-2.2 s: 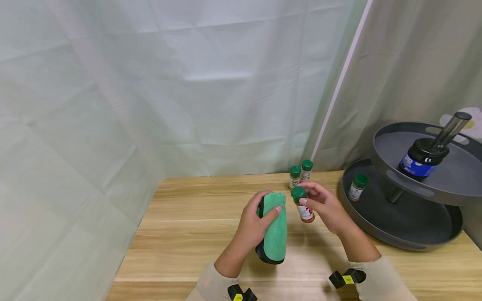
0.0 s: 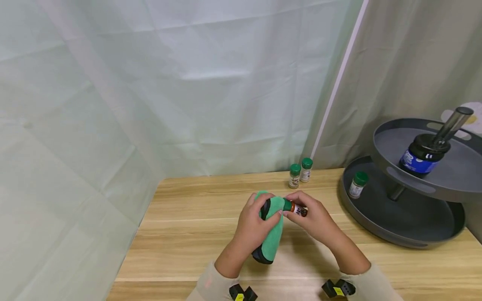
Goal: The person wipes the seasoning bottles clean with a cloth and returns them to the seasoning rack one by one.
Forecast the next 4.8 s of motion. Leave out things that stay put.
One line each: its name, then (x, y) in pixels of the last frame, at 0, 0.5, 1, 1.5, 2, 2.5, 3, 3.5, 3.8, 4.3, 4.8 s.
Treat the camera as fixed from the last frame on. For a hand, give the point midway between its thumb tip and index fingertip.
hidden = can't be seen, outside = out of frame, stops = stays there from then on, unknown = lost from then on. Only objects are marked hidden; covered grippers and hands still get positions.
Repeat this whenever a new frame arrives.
green cleaning cloth: (270, 229) (266, 229) (263, 230) (263, 230) (263, 231) (264, 232) (264, 233) (265, 233) (264, 231) (270, 224) (280, 226)
red spice bottle with green cap: (295, 208) (290, 214) (290, 216) (291, 214) (294, 210) (295, 207) (295, 208) (291, 213) (291, 215) (292, 209) (294, 210)
left hand: (272, 205) (268, 206) (265, 203) (264, 203) (265, 204) (267, 207) (268, 210) (268, 208) (266, 203) (263, 195) (271, 200)
right hand: (275, 207) (273, 215) (271, 218) (273, 215) (276, 208) (278, 205) (277, 207) (273, 214) (272, 214) (280, 201) (286, 190)

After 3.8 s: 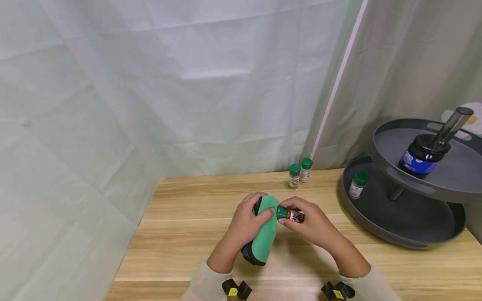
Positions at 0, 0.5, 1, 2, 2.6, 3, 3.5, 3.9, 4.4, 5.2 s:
green cleaning cloth: (264, 231) (269, 224) (279, 227) (281, 236) (276, 226) (277, 229) (286, 243) (283, 235) (278, 227) (281, 233)
red spice bottle with green cap: (291, 215) (292, 209) (293, 210) (298, 203) (291, 208) (294, 207) (305, 198) (298, 202) (291, 203) (296, 202)
left hand: (265, 203) (263, 195) (271, 200) (280, 209) (270, 199) (274, 202) (287, 215) (279, 206) (271, 200) (280, 207)
right hand: (271, 214) (279, 201) (285, 190) (294, 187) (283, 191) (289, 190) (300, 186) (296, 187) (286, 189) (293, 187)

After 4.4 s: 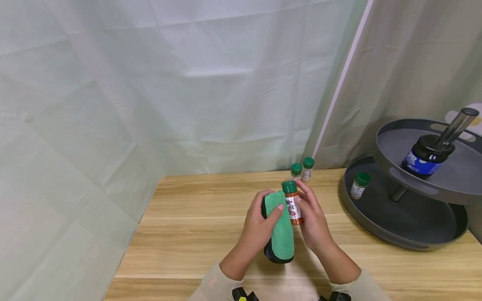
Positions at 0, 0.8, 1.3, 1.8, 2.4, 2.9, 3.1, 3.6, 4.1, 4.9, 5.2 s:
green cleaning cloth: (279, 227) (282, 233) (285, 237) (278, 227) (278, 228) (285, 236) (284, 234) (278, 226) (281, 229) (285, 238) (282, 232)
red spice bottle with green cap: (293, 202) (298, 202) (304, 198) (293, 203) (293, 208) (302, 202) (299, 203) (292, 207) (296, 206) (304, 202) (297, 204)
left hand: (272, 199) (281, 206) (287, 212) (272, 199) (273, 199) (283, 207) (280, 205) (271, 198) (276, 201) (285, 211) (278, 204)
right hand: (288, 188) (295, 186) (302, 185) (288, 190) (287, 189) (298, 189) (293, 190) (283, 195) (284, 195) (299, 190) (288, 193)

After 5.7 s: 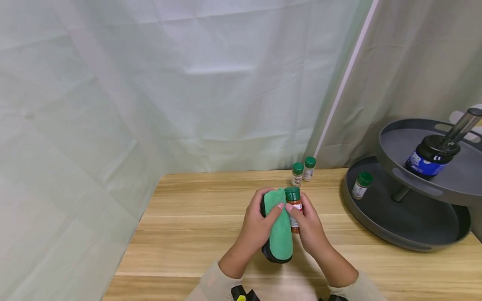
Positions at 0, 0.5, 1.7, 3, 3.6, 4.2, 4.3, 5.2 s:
green cleaning cloth: (279, 226) (284, 234) (272, 221) (278, 231) (281, 236) (279, 232) (279, 232) (282, 236)
red spice bottle with green cap: (294, 210) (303, 205) (289, 206) (311, 189) stops
left hand: (273, 197) (282, 205) (267, 193) (279, 203) (284, 209) (279, 203) (279, 203) (284, 208)
right hand: (279, 198) (294, 192) (280, 195) (304, 184) stops

